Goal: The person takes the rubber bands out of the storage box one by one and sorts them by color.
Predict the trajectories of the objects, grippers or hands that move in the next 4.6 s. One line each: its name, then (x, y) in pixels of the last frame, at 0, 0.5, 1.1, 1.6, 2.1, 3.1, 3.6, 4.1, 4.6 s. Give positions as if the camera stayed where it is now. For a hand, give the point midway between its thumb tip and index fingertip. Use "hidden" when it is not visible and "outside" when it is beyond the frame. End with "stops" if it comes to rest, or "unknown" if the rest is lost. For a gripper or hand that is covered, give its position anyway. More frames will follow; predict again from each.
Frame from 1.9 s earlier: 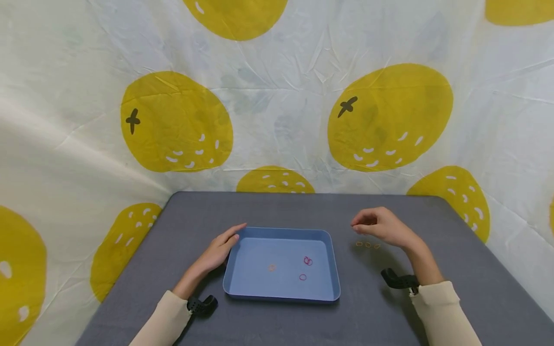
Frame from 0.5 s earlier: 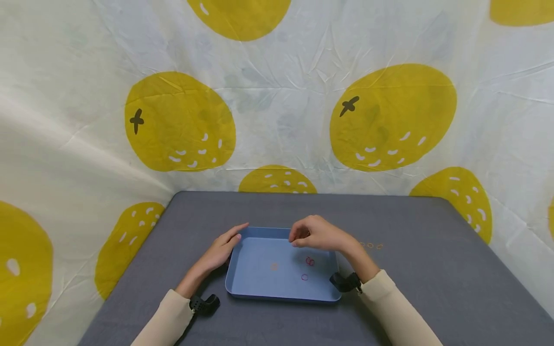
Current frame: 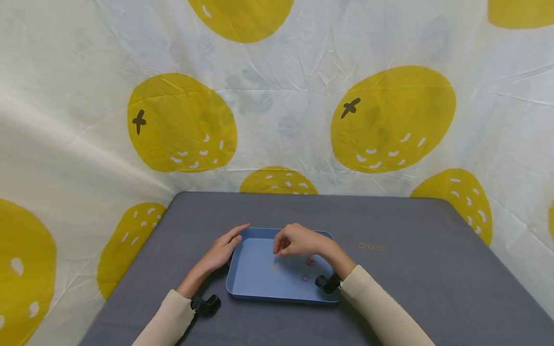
yellow rubber band: (275, 268) (275, 268) (277, 268) (276, 268) (277, 264) (293, 250) (313, 242) (337, 239) (359, 237)
right hand: (282, 256) (280, 261) (279, 268) (280, 268) (281, 263) (298, 250) (317, 242) (343, 238) (367, 237)

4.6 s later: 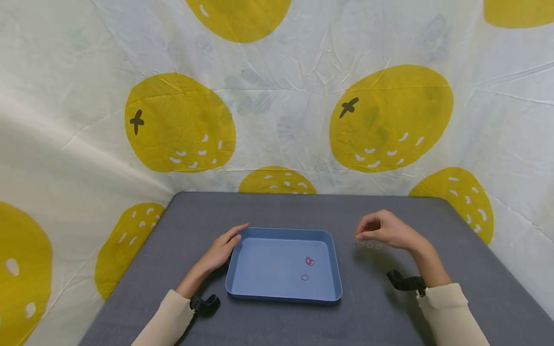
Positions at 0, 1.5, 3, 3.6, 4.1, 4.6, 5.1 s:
yellow rubber band: (357, 240) (389, 249) stops
right hand: (364, 240) (395, 250) (391, 241) (384, 234) (376, 232) (365, 234) (347, 237)

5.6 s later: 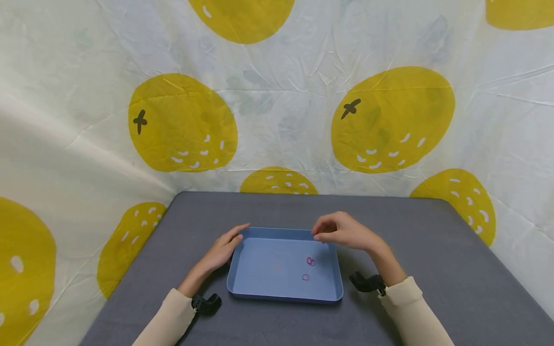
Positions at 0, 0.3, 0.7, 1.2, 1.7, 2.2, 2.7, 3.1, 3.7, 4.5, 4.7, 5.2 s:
yellow rubber band: (277, 266) (277, 266) (277, 266) (277, 266) (277, 266) (277, 266) (278, 266) (276, 266) (274, 263) (298, 244) (310, 241) (340, 239)
right hand: (320, 239) (308, 239) (292, 240) (282, 246) (280, 260) (280, 264) (282, 265) (281, 266) (281, 264) (306, 247) (318, 244) (349, 242)

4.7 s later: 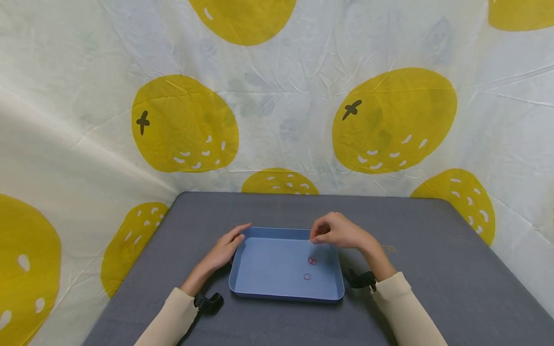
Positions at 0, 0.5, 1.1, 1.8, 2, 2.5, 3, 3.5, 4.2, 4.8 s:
yellow rubber band: (311, 242) (340, 241) (370, 238) (398, 245) (401, 250) stops
right hand: (318, 245) (350, 243) (380, 240) (408, 248) (412, 252) (410, 252) (410, 250) (409, 250) (408, 247) (395, 236)

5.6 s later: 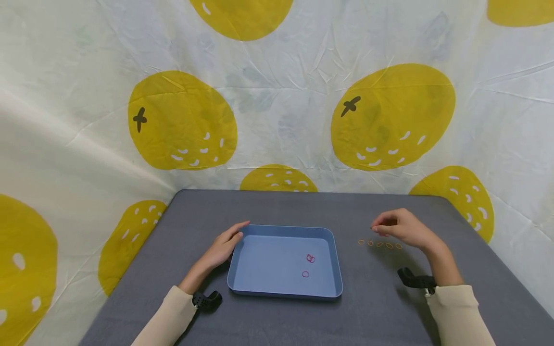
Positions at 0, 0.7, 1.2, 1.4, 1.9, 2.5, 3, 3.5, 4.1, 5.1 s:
red rubber band: (306, 274) (306, 274) (306, 274) (306, 274) (306, 274) (306, 274) (306, 274) (305, 273) (299, 263) (305, 248)
right hand: (379, 230) (362, 231) (338, 232) (328, 233) (306, 239) (306, 262) (310, 273) (312, 273) (307, 262) (310, 246)

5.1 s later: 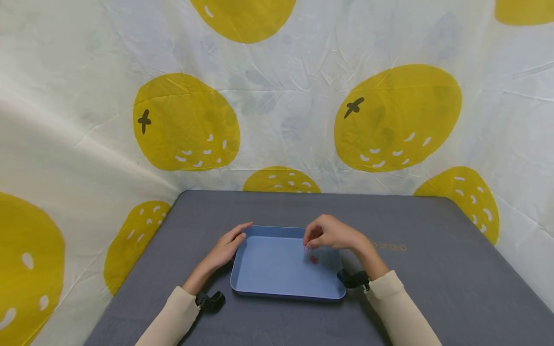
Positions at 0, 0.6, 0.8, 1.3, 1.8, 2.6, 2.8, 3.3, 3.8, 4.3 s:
red rubber band: (307, 250) (328, 247) (340, 248) (360, 253) (366, 262) (367, 266) stops
right hand: (312, 248) (334, 248) (346, 248) (367, 252) (374, 261) (375, 266) (375, 266) (375, 258) (368, 251) (344, 244)

